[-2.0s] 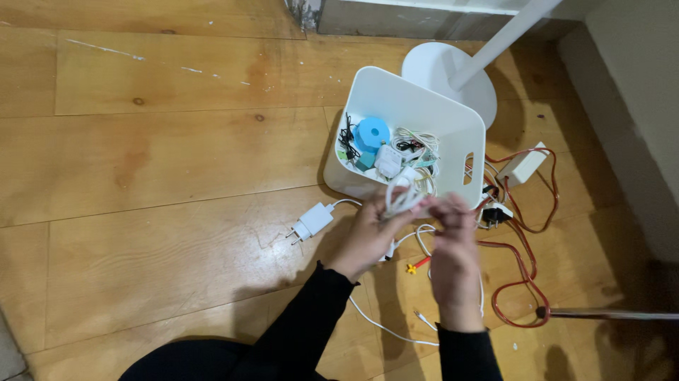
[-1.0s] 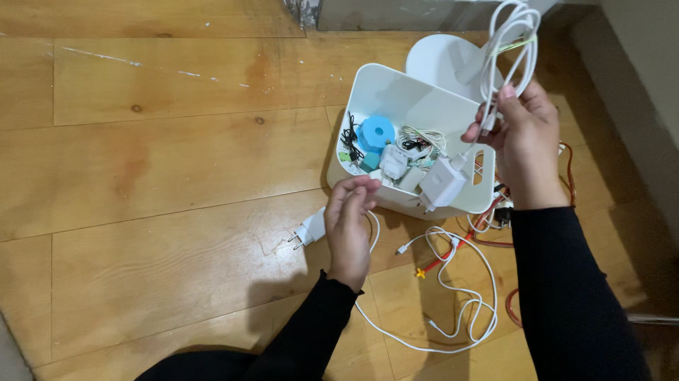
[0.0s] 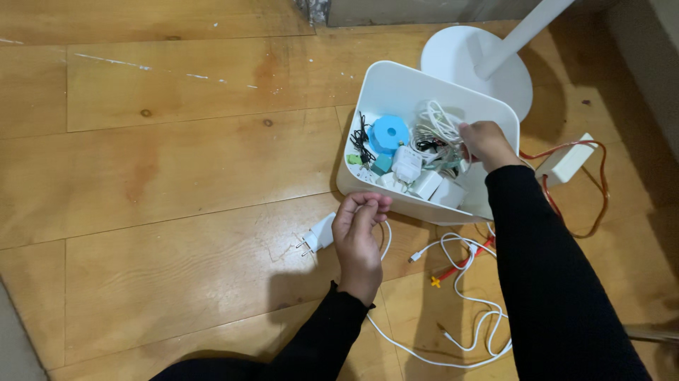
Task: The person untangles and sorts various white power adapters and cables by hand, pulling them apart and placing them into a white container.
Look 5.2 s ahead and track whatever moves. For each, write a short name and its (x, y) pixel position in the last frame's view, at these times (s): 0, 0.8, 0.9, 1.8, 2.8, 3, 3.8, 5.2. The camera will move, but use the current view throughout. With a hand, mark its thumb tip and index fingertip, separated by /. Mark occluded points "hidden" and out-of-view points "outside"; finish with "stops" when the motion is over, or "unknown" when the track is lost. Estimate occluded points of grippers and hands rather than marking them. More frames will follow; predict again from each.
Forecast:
white charger with bundled, banded cable: (445, 153) (462, 150) stops
white charger with long white cable: (320, 234) (329, 234) (330, 233) (477, 299) outside outside outside outside
left hand: (369, 200)/(378, 198) (387, 210)/(387, 222) (392, 215)/(389, 236) (503, 254)/(511, 276) outside outside outside outside
right hand: (462, 125)/(461, 144) (401, 237)/(405, 229) (398, 241)/(395, 239) (433, 344)/(424, 354) outside outside outside (647, 258)/(642, 290)

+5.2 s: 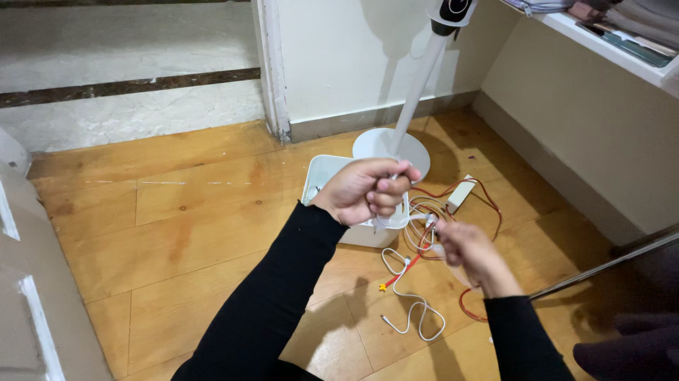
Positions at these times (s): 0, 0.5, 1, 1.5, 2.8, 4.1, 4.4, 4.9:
white charger with long white cable: (393, 217) (403, 195) (388, 219) (390, 233) (408, 211) (416, 214) (417, 215) (421, 217)
left hand: (398, 162)/(408, 174) (403, 164)/(414, 187) (389, 149)/(390, 163) (410, 190)/(398, 205) (412, 173)/(401, 186) (408, 185)/(416, 188) (406, 176)/(415, 192) (418, 188)/(416, 194)
right hand: (435, 225)/(442, 245) (422, 196)/(415, 188) (396, 255)/(387, 264) (443, 233)/(450, 246) (427, 221)/(426, 211) (452, 179)/(442, 196) (448, 193)/(432, 203) (421, 214)/(413, 196)

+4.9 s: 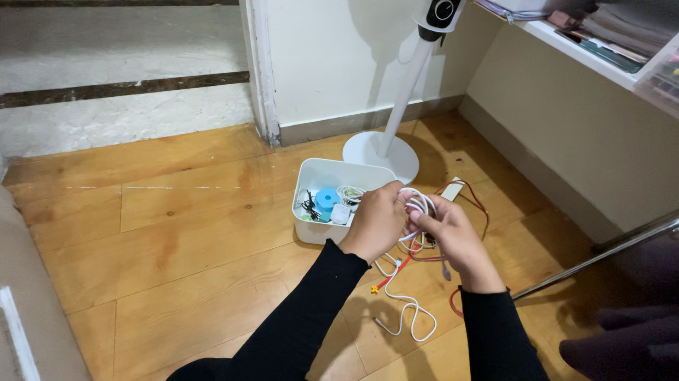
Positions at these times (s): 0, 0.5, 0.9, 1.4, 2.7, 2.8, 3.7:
white charger with long white cable: (410, 220) (408, 228) (412, 229) (413, 230) (410, 249) (407, 248) (328, 238)
left hand: (406, 192)/(404, 197) (409, 187)/(415, 207) (414, 197)/(416, 206) (415, 198)/(419, 214) (431, 257)/(434, 245) (429, 253)/(428, 248) (345, 234)/(351, 236)
right hand: (410, 216)/(401, 199) (434, 200)/(427, 202) (429, 205)/(414, 215) (442, 200)/(427, 216) (436, 209)/(431, 226) (435, 212)/(429, 227) (404, 213)/(399, 219)

